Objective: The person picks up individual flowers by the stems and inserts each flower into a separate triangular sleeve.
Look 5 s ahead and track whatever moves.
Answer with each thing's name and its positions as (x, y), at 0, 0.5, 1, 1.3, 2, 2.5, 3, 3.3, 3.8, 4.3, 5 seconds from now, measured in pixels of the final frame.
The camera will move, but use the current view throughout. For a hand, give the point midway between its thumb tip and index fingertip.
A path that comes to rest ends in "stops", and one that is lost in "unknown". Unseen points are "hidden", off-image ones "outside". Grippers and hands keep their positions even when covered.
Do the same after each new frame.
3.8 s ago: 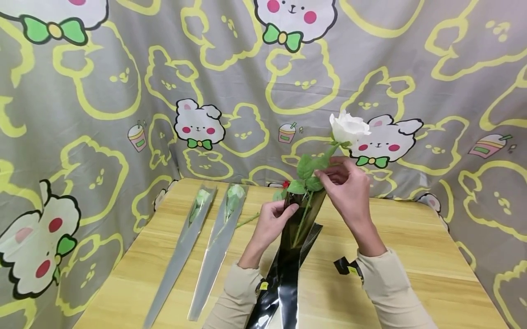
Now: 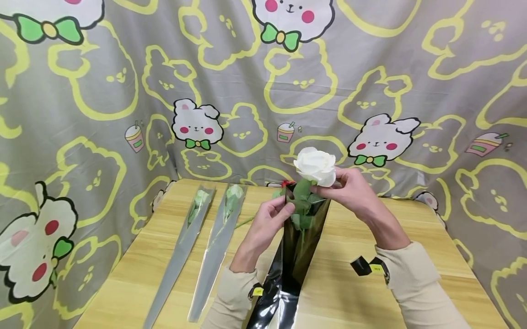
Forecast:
white rose: (310, 181) (315, 162) (314, 157) (309, 165) (309, 175) (309, 168) (303, 161) (309, 163) (312, 159) (319, 141) (316, 147)
black triangular sleeve: (298, 249) (297, 229) (298, 228) (293, 227) (299, 229) (303, 223) (302, 221) (297, 223) (297, 218) (305, 201) (308, 202)
left hand: (298, 202) (296, 178) (299, 176) (286, 181) (293, 180) (292, 175) (282, 173) (286, 167) (284, 162) (289, 145) (299, 142)
right hand: (314, 183) (318, 164) (319, 159) (315, 170) (315, 180) (317, 170) (332, 164) (325, 172) (333, 166) (341, 147) (337, 144)

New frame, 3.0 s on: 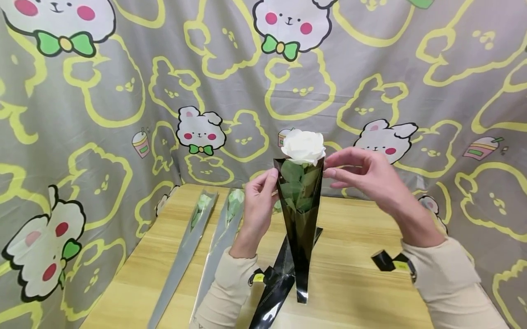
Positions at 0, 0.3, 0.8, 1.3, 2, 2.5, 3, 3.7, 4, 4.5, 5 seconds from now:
white rose: (301, 164) (307, 166) (310, 162) (316, 145) (313, 150) (313, 153) stops
black triangular sleeve: (301, 221) (296, 224) (296, 218) (304, 202) (306, 203) (303, 203) (300, 199) (300, 193) (302, 186) stops
left hand: (281, 175) (286, 170) (284, 165) (288, 148) (297, 145) (295, 143) (292, 142) (291, 136) (291, 132) (292, 132) (291, 128)
right hand: (329, 167) (323, 174) (330, 169) (337, 150) (333, 147) (330, 149) (333, 146) (334, 140) (335, 136) stops

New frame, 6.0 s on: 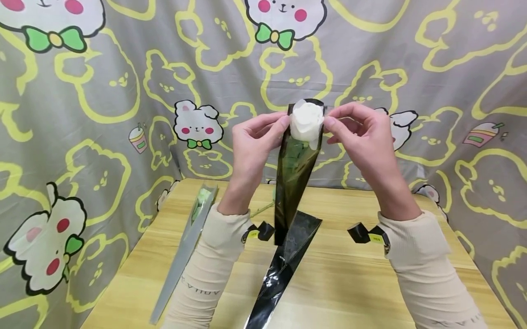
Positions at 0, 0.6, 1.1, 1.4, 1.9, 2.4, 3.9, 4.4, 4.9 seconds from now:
white rose: (303, 142) (303, 144) (293, 135) (288, 135) (296, 145) (297, 150) (292, 157) (300, 156) (262, 146)
black triangular sleeve: (294, 170) (296, 170) (289, 173) (286, 173) (291, 171) (293, 175) (286, 179) (297, 179) (257, 187)
left hand: (290, 117) (283, 119) (270, 108) (262, 105) (279, 115) (285, 118) (272, 126) (308, 206) (256, 206)
right hand: (326, 121) (332, 121) (310, 171) (307, 185) (321, 134) (320, 131) (315, 119) (319, 111) (330, 148)

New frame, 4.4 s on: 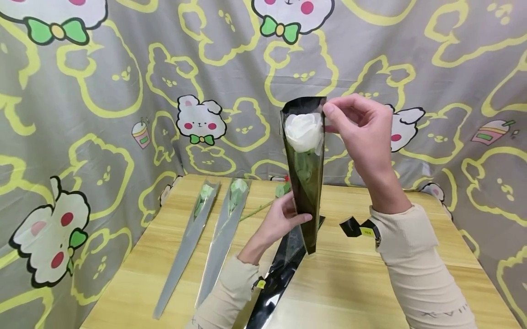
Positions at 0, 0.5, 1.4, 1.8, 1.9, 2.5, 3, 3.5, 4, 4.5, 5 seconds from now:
white rose: (305, 153) (265, 143) (219, 188) stops
black triangular sleeve: (306, 175) (262, 184) (206, 227) (209, 224) (205, 227) stops
black triangular sleeve: (284, 261) (284, 261) (284, 261) (284, 261) (284, 261) (296, 246) (258, 227) (232, 220) (227, 217) (257, 219) (272, 222)
red rose: (282, 191) (282, 191) (282, 191) (282, 191) (282, 191) (282, 191) (282, 191) (282, 190) (285, 189) (327, 185) (370, 169)
left hand: (312, 204) (259, 203) (203, 225) (218, 218) (234, 219) (294, 237) (262, 208) (219, 187) (218, 190) (257, 194) (273, 203)
right hand: (327, 106) (336, 144) (330, 209) (332, 209) (332, 209) (341, 209) (316, 201) (280, 199) (287, 200) (326, 191) (363, 177)

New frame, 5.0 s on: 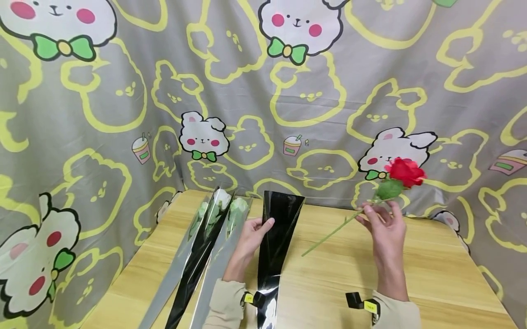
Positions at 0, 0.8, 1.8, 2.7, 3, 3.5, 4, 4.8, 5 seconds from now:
black triangular sleeve: (274, 251) (277, 259) (280, 259) (287, 257) (290, 258) (291, 260) (300, 261) stops
red rose: (382, 196) (451, 204) (400, 195) (341, 199) (330, 201) (327, 204) (326, 207) (326, 199) (325, 201)
left hand: (275, 225) (293, 241) (297, 246) (303, 242) (305, 240) (308, 242) (309, 242) stops
right hand: (373, 202) (433, 206) (394, 200) (338, 207) (330, 211) (327, 215) (332, 205) stops

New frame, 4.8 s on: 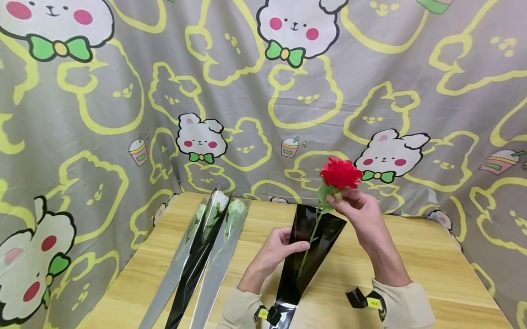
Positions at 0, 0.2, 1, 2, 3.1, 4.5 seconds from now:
black triangular sleeve: (301, 261) (303, 262) (304, 262) (308, 260) (310, 251) (317, 227)
red rose: (325, 199) (325, 201) (319, 207) (320, 199) (317, 199) (322, 183)
left hand: (311, 243) (312, 242) (301, 237) (305, 223) (302, 211) (300, 182)
right hand: (329, 200) (328, 202) (319, 199) (323, 192) (334, 189) (349, 184)

